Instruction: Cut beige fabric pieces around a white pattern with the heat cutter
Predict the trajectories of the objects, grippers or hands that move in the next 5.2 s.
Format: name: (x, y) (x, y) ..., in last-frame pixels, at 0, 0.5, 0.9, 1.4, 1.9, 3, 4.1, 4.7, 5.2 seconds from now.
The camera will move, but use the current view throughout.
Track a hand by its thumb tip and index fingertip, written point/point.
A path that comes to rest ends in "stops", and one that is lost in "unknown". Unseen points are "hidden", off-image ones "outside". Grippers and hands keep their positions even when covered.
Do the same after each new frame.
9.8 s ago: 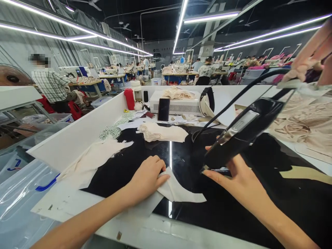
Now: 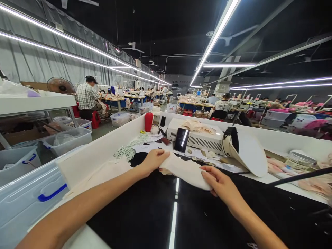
beige fabric piece with white backing: hidden hidden hidden hidden (115, 175) (155, 225) (182, 232) (180, 227) (180, 225)
left hand: (176, 152)/(168, 161) (171, 154)/(168, 156) (138, 158)/(135, 156) (127, 165)/(125, 160) (125, 161)/(122, 158) (163, 203)/(162, 194) (176, 238)/(174, 238) outside outside

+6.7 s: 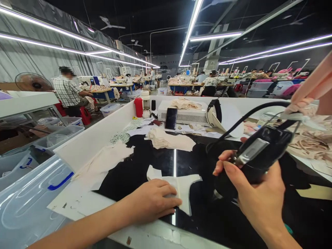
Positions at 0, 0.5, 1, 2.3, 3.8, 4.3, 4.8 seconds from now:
black heat cutter: (257, 154) (252, 173) (243, 172) (223, 167) (212, 167) stops
left hand: (176, 213)/(179, 204) (189, 217)/(183, 212) (188, 209)/(183, 215) (185, 204)/(188, 210) (186, 213)/(188, 211) stops
right hand: (218, 158)/(235, 152) (224, 176)/(235, 155) (219, 179)/(231, 158) (215, 176)/(228, 158) (214, 169)/(231, 157) (214, 171)/(229, 158) (212, 168)/(228, 157)

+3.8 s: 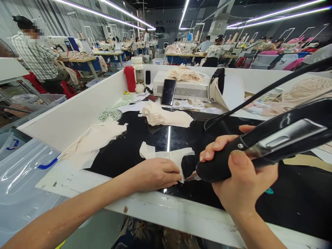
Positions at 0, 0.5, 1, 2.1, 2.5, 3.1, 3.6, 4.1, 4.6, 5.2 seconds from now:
black heat cutter: (267, 142) (266, 140) (265, 140) (270, 146) (304, 144) (278, 133) (278, 132) (278, 131) (277, 131) (289, 138)
beige fabric piece with white backing: (169, 156) (169, 156) (169, 156) (171, 158) (170, 176) (164, 178) stops
left hand: (180, 183)/(182, 180) (181, 182)/(182, 181) (181, 182)/(183, 181) (178, 181)/(183, 178) (177, 206)/(179, 203) (192, 184)/(193, 178) (190, 181)/(191, 176) (188, 181)/(190, 176) stops
right hand: (223, 144)/(240, 130) (222, 146)/(236, 131) (219, 143)/(235, 130) (218, 151)/(235, 137) (243, 142)/(262, 130) (235, 136)/(244, 135) (236, 136)/(245, 133) (235, 136)/(245, 132) (234, 134)/(245, 132) (239, 140)/(253, 132)

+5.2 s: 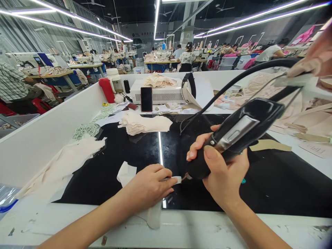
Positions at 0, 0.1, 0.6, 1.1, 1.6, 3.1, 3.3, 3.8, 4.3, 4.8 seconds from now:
black heat cutter: (236, 136) (240, 134) (239, 137) (243, 139) (242, 135) (223, 134) (223, 134) (235, 136) (234, 142) (241, 141)
left hand: (173, 187)/(177, 181) (173, 187)/(177, 181) (169, 189)/(172, 187) (164, 190)/(168, 191) (164, 190)/(169, 192) (174, 196)/(176, 193) (174, 196)/(176, 193) (173, 196)/(176, 194) stops
right hand: (200, 143)/(213, 132) (201, 144)/(213, 132) (200, 146)/(214, 133) (205, 149)/(218, 135) (203, 143)/(220, 131) (187, 143)/(201, 130) (188, 144)/(201, 131) (197, 143)/(212, 132) (195, 153)/(209, 138) (202, 149)/(216, 136)

